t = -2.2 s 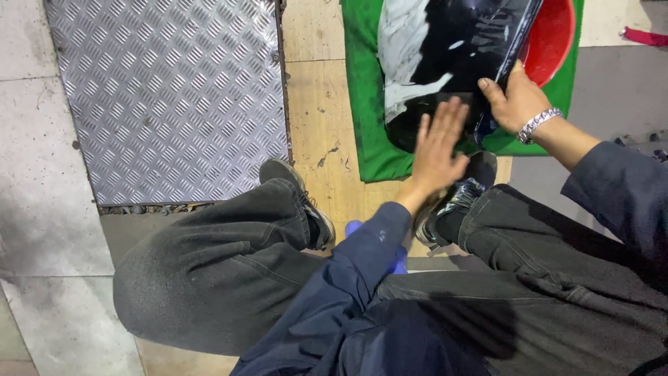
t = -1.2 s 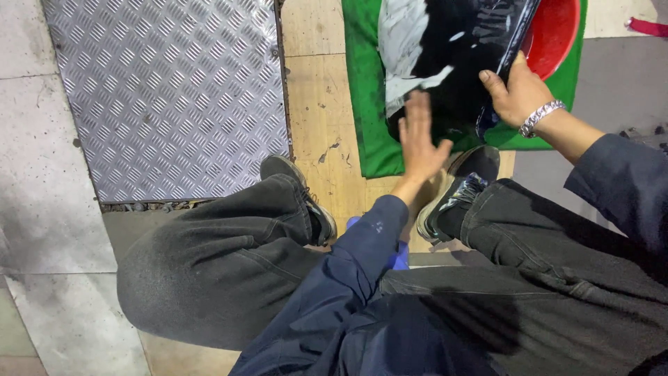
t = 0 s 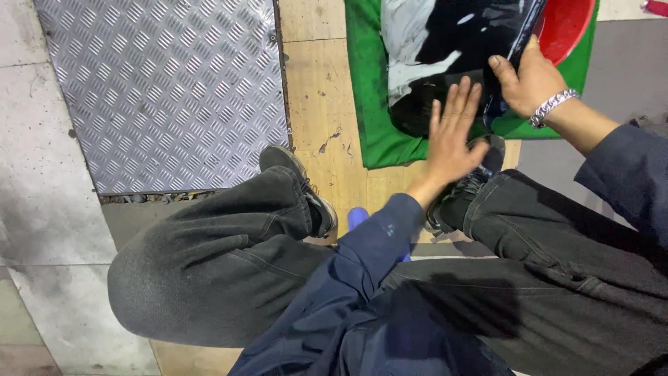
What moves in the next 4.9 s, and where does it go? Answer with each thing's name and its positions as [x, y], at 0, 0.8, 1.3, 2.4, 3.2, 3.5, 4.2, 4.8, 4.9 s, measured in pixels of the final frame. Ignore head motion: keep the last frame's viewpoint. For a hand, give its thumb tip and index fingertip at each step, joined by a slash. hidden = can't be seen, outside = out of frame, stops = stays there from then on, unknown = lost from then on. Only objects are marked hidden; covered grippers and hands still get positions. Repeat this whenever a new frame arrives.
small dark piece of sandpaper: [463, 81] [421, 86] [437, 84] [414, 83] [462, 79] [438, 80] [411, 86] [411, 87] [453, 75]
left hand: [478, 143]/[474, 88] [456, 135]/[429, 88] [468, 135]/[443, 84] [444, 131]/[424, 84] [472, 142]/[467, 85] [466, 135]/[443, 82] [442, 133]/[424, 86] [449, 135]/[426, 85] [477, 138]/[459, 80]

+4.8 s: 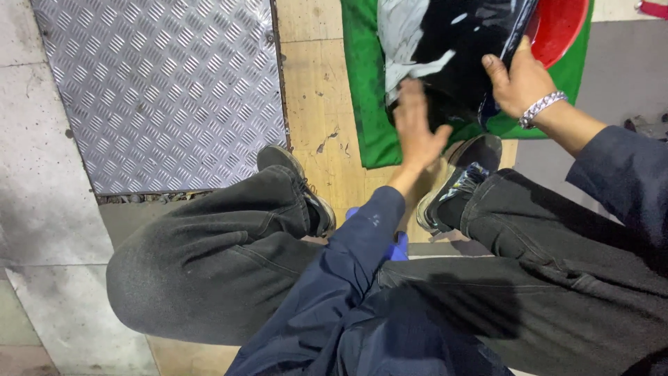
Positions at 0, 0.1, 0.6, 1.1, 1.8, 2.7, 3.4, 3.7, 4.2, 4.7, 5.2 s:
black plastic body panel with grey filler patches: [453, 37] [452, 38] [453, 35] [456, 38] [454, 37] [447, 42] outside outside outside stops
small dark piece of sandpaper: [409, 85] [451, 72] [461, 72] [462, 75] [408, 85] [451, 75] [494, 5] [463, 3] [458, 13] outside [429, 18]
left hand: [448, 133]/[424, 82] [476, 136]/[457, 77] [478, 138]/[466, 80] [475, 138]/[468, 80] [443, 130]/[420, 86] [464, 139]/[464, 80] [495, 73]/[507, 23] [480, 64]/[482, 14] [467, 72]/[468, 25] [463, 41]/outside [455, 59]/[435, 22]
right hand: [491, 59]/[512, 47] [491, 58]/[512, 46] [494, 57]/[515, 42] [495, 59]/[514, 52] [491, 58]/[512, 51] [488, 77]/[488, 75] [508, 68]/[516, 49] [499, 67]/[504, 50] [499, 65]/[497, 52] [501, 57]/[504, 48] [503, 57]/[504, 44]

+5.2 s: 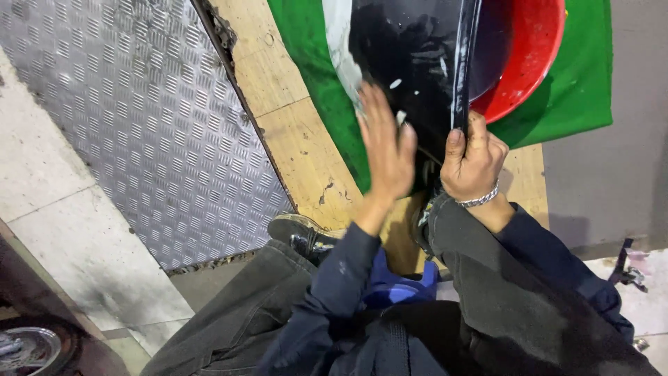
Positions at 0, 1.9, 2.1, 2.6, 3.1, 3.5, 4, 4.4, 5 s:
black plastic body panel with grey filler patches: [407, 52] [419, 38] [424, 11] outside outside outside [414, 32] [401, 18] [415, 63]
small dark piece of sandpaper: [371, 90] hidden [285, 166] [390, 69] [412, 41] [437, 11] outside [387, 97] [367, 116]
left hand: [410, 129]/[380, 91] outside [320, 174]/[301, 158] [395, 71]/[391, 65] outside outside outside [389, 128]/[399, 101] [403, 153]/[408, 126]
right hand: [455, 134]/[461, 108] [471, 108]/[483, 87] [474, 106]/[487, 84] [465, 110]/[480, 85] [447, 117]/[461, 99] [453, 112]/[470, 95] [444, 116]/[457, 99] [444, 121]/[468, 70] [453, 114]/[484, 74]

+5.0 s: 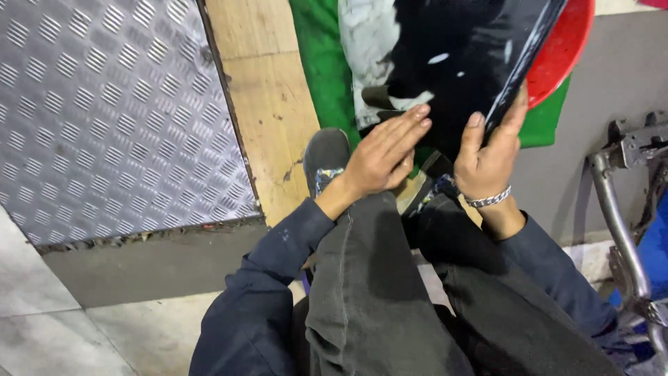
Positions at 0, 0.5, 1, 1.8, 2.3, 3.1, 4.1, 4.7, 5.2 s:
black plastic body panel with grey filler patches: [449, 52] [438, 57] [438, 60] [460, 60] [451, 61] [465, 61] [461, 76] [454, 74] [455, 71]
small dark piece of sandpaper: [382, 101] [329, 101] [341, 83] [437, 27] [405, 34] hidden [451, 63] [415, 50] [398, 53]
left hand: [414, 148]/[431, 120] [336, 106]/[315, 87] [340, 84]/[335, 77] [456, 111]/[446, 44] [431, 110]/[416, 51] [436, 73]/[423, 23] [431, 118]/[445, 74] [426, 112]/[419, 60] [422, 110]/[411, 61]
right hand: [476, 115]/[523, 80] [472, 119]/[517, 85] [476, 114]/[516, 80] [479, 112]/[517, 79] [475, 102]/[522, 74] stops

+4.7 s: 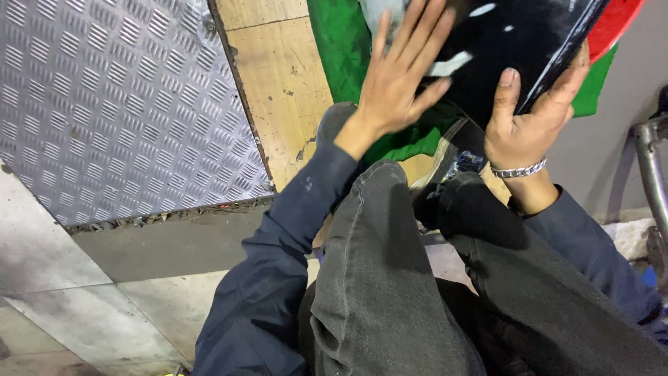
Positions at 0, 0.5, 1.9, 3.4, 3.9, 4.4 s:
small dark piece of sandpaper: [440, 13] [421, 16] hidden hidden hidden hidden
left hand: [451, 85]/[445, 25] [446, 83]/[436, 25] [460, 47]/outside [477, 29]/outside unknown

